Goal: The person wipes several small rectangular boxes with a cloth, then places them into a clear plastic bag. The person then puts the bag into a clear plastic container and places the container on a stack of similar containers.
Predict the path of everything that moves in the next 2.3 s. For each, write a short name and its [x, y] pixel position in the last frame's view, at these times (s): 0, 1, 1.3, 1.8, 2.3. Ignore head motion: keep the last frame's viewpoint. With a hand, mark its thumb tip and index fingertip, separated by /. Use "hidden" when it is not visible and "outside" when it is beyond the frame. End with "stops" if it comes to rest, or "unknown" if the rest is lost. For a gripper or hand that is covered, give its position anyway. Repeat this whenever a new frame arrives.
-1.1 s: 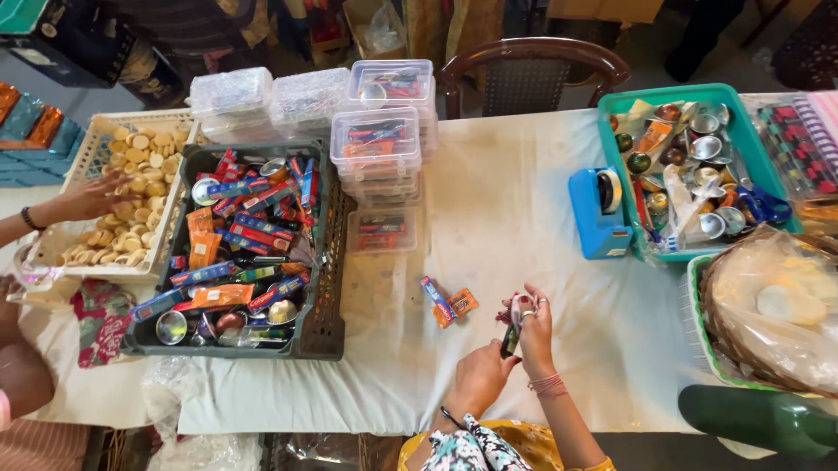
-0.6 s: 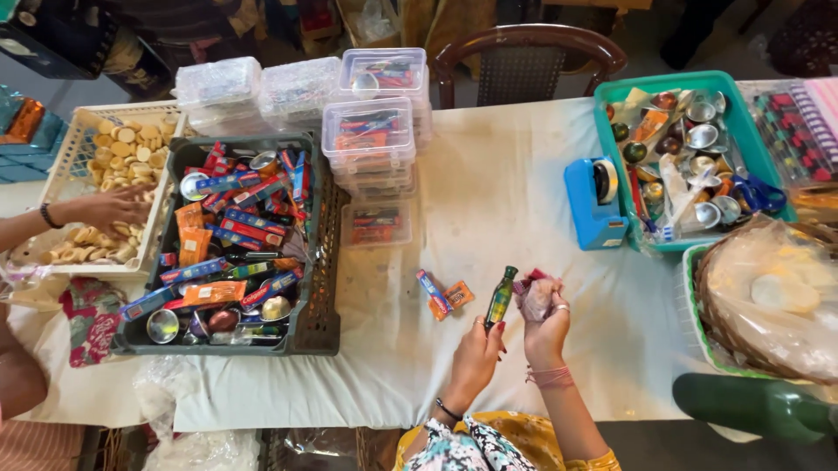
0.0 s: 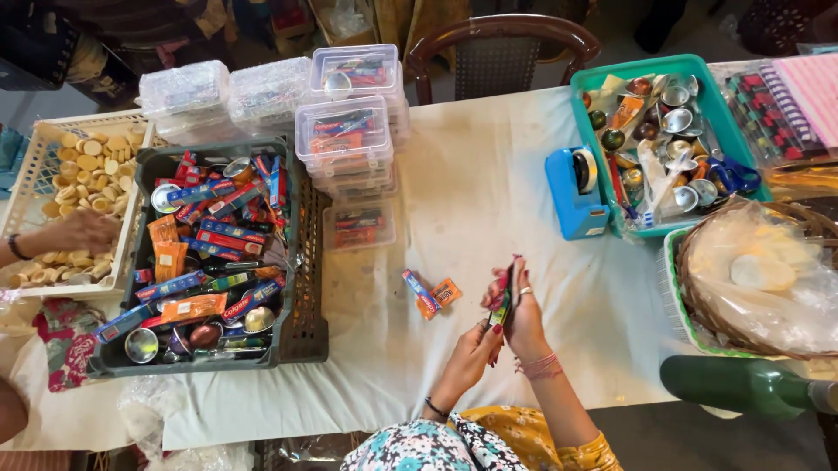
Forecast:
small dark green bottle: [503, 301] [462, 316] [492, 305] [497, 306] [498, 299]
pink and red cloth: [507, 284] [479, 317] [516, 279] [511, 277] [502, 280]
left hand: [498, 327]/[498, 343] [442, 302]/[422, 279] [484, 324]/[485, 305] [502, 329]/[493, 320] [486, 312]/[496, 328]
right hand: [523, 268]/[497, 275] [486, 306]/[477, 323] [518, 275]/[506, 278] [516, 276]/[499, 284] [512, 276]/[491, 277]

